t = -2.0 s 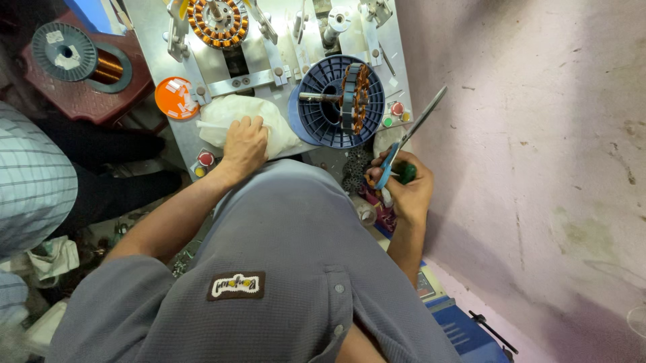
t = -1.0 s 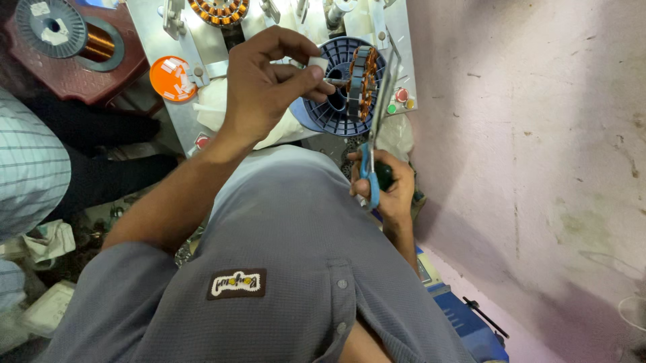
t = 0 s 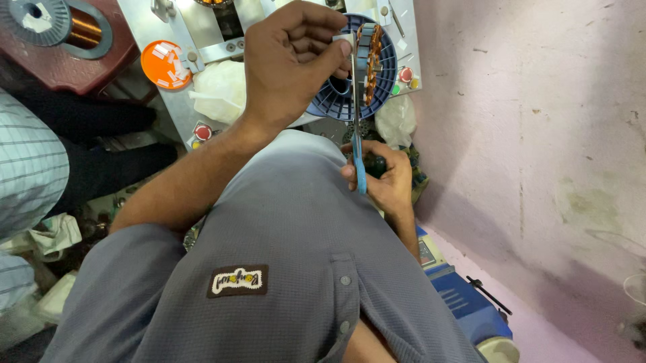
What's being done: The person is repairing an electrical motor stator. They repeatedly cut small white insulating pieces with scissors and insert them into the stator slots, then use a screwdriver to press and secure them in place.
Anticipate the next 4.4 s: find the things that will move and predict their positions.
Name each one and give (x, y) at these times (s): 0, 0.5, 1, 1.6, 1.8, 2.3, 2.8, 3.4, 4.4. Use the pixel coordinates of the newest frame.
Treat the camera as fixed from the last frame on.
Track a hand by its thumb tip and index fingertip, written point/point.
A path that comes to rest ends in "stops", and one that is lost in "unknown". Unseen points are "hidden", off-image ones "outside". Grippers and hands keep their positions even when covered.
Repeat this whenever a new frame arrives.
blue-handled scissors: (357, 123) (367, 123) (381, 80) (395, 73) stops
green-handled screwdriver: (374, 164) (383, 162) (382, 119) (382, 151) (390, 147) (386, 145) (396, 147) (393, 151) (415, 124)
copper-wound stator on shaft: (367, 63) (367, 63) (367, 63) (367, 63) (367, 63) (367, 63) (367, 63) (367, 63) (377, 80)
small white insulating piece: (344, 41) (345, 45) (355, 99) (362, 121) (361, 122) (361, 125) (368, 129) (367, 123) (388, 95)
left hand: (344, 41)/(343, 21) (345, 45)/(340, 20) (350, 94)/(352, 88) (358, 121)/(358, 117) (356, 119)/(357, 116) (357, 116)/(362, 113) (366, 133)/(366, 122) (362, 120)/(366, 114) (369, 91)/(385, 57)
right hand: (340, 169)/(346, 149) (349, 164)/(356, 145) (371, 118)/(378, 104) (367, 127)/(371, 122) (364, 126)/(372, 119) (365, 126)/(374, 119) (373, 126)/(375, 121) (369, 127)/(376, 121) (389, 105)/(401, 94)

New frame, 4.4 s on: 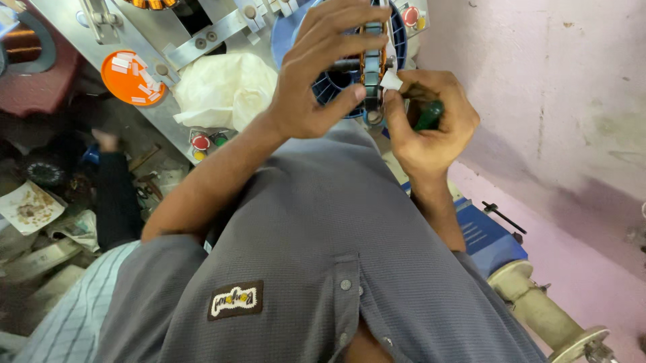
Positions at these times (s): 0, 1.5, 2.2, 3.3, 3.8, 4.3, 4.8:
green-handled screwdriver: (429, 115) (449, 76) (445, 62) (486, 62) (452, 122) (427, 109) (476, 70)
copper-wound stator on shaft: (373, 65) (378, 72) (376, 70) (376, 75) (378, 74) stops
left hand: (365, 91)/(379, 46) (371, 92)/(396, 51) (364, 105)/(392, 50) (383, 120)/(392, 33) (371, 95)/(387, 30) (371, 86)/(390, 50) (374, 71)/(398, 48)
right hand: (393, 93)/(407, 78) (407, 89)/(410, 75) (395, 85)/(406, 77) (493, 53)/(532, 32) (420, 108)/(497, 127) (407, 98)/(444, 115) (437, 64)/(522, 62)

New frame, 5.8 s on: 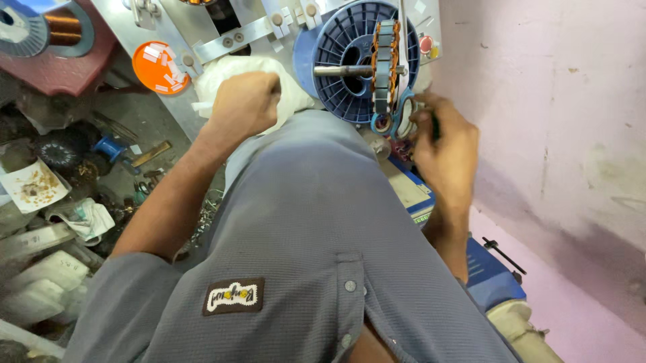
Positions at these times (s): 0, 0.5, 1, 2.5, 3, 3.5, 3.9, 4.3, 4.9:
blue-handled scissors: (404, 69) (395, 96) (406, 112) (454, 118) (434, 108) (347, 132) (338, 132) (362, 128) (382, 93)
green-handled screwdriver: (434, 125) (408, 116) (428, 130) (463, 141) (452, 138) (386, 161) (370, 164) (390, 163) (411, 139)
small white insulating piece: hidden hidden hidden (272, 56) (260, 47) (275, 33) (301, 38) (305, 47) (356, 134)
left hand: (276, 98)/(275, 96) (265, 110)/(267, 106) (257, 114)/(258, 112) (275, 58)/(272, 45) (260, 50)/(259, 37) (280, 42)/(270, 9) (298, 46)/(295, 23) (304, 59)/(299, 31) (347, 131)/(346, 126)
right hand: (424, 111)/(423, 95) (389, 125)/(414, 107) (407, 134)/(426, 122) (428, 161)/(428, 119) (413, 158)/(416, 118) (347, 175)/(355, 148) (334, 171)/(342, 148) (354, 165)/(362, 145) (379, 134)/(388, 114)

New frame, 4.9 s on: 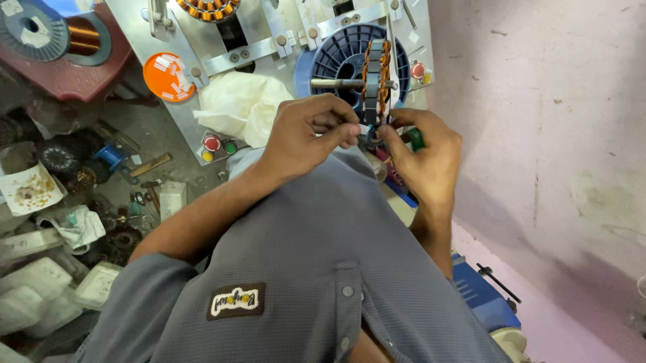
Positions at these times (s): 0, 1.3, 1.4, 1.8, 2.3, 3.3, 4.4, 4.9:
green-handled screwdriver: (413, 138) (399, 158) (402, 156) (410, 155) (407, 161) (441, 131) (418, 121) (440, 88)
copper-wound stator on shaft: (376, 83) (376, 83) (376, 83) (376, 83) (376, 83) (390, 75) stops
small white insulating piece: (363, 129) (370, 138) (371, 135) (380, 135) (375, 130) (409, 103) (401, 96) (403, 93)
left hand: (355, 126)/(354, 121) (364, 131)/(370, 126) (366, 129)/(370, 124) (376, 141)/(379, 129) (370, 129)/(373, 121) (387, 111)/(397, 80) (388, 95)/(409, 79) (391, 94)/(412, 72)
right hand: (383, 134)/(393, 114) (373, 137)/(381, 133) (375, 134)/(383, 128) (386, 133)/(385, 128) (380, 135)/(384, 129) (408, 111)/(419, 105) (404, 102)/(407, 98) (406, 100)/(410, 86)

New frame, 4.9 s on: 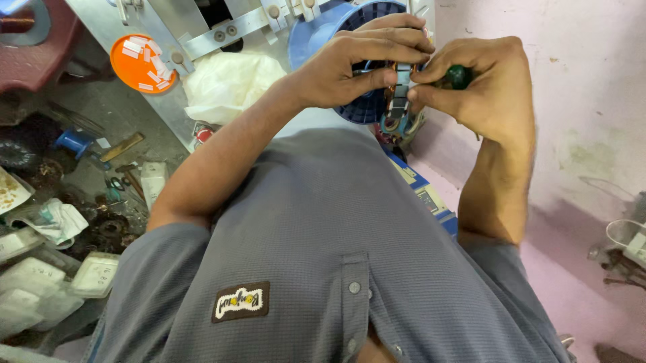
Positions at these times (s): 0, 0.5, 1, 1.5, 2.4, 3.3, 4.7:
blue-handled scissors: (404, 123) (404, 123) (404, 123) (404, 123) (404, 123) (404, 123) (423, 77)
green-handled screwdriver: (457, 78) (464, 74) (463, 74) (456, 76) (470, 130) (502, 102) (418, 107)
copper-wound stator on shaft: (402, 81) (397, 82) (400, 84) (404, 83) (411, 72) (409, 76) (401, 72)
left hand: (399, 86)/(424, 58) (389, 106)/(419, 55) (394, 110)/(423, 60) (398, 108)/(424, 53) (397, 92)/(422, 37) (394, 84)/(420, 55) (262, 98)/(263, 97)
right hand: (415, 91)/(422, 76) (420, 88)/(427, 75) (419, 90)/(428, 80) (415, 89)/(433, 67) (443, 111)/(518, 131) (468, 81)/(540, 95) (392, 119)/(421, 98)

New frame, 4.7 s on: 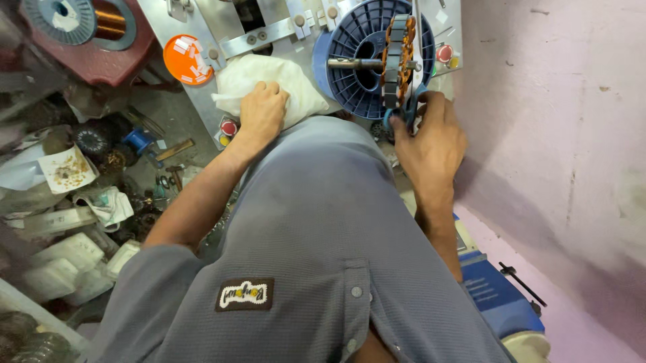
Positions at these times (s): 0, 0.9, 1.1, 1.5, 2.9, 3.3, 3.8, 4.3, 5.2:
blue-handled scissors: (418, 76) (438, 127) (381, 134) (368, 125) (430, 98) (414, 77) stops
green-handled screwdriver: (420, 111) (404, 158) (399, 172) (386, 168) (440, 141) (438, 144) (417, 170) (417, 158) (421, 161)
small white insulating piece: hidden (309, 58) (343, 49) (347, 34) (359, 42) (381, 112) (389, 132) (387, 132) (394, 132)
left hand: (283, 103)/(283, 101) (302, 57)/(316, 47) (341, 52)/(341, 31) (347, 36)/(345, 21) (354, 48)/(350, 27) (371, 107)/(374, 99) (385, 129)/(387, 126) (385, 123)/(389, 120) (389, 128)/(391, 123)
right hand: (395, 121)/(422, 101) (414, 185)/(405, 144) (364, 181)/(372, 154) (351, 169)/(356, 144) (410, 131)/(423, 126) (400, 124)/(412, 106) (390, 136)/(399, 133) (393, 131)/(402, 128) (404, 129)/(405, 125)

